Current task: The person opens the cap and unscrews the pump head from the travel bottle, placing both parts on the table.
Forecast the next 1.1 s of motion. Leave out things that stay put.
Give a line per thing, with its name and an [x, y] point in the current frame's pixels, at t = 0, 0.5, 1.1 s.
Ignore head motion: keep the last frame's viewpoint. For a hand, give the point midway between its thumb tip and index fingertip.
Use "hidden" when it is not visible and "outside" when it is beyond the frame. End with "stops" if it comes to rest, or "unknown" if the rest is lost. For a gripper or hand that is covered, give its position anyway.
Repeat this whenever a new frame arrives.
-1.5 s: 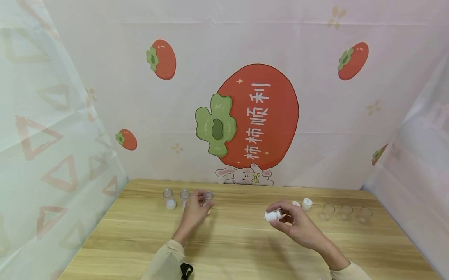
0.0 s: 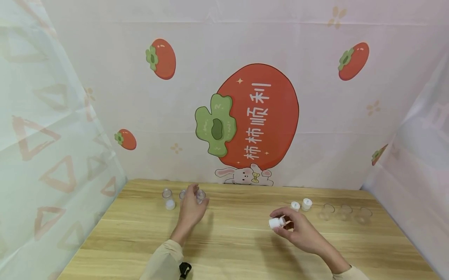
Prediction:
white pump head: [277, 222] [279, 217] [278, 210]
left hand: [199, 192] [211, 188] [219, 196]
right hand: [269, 225] [272, 218] [274, 212]

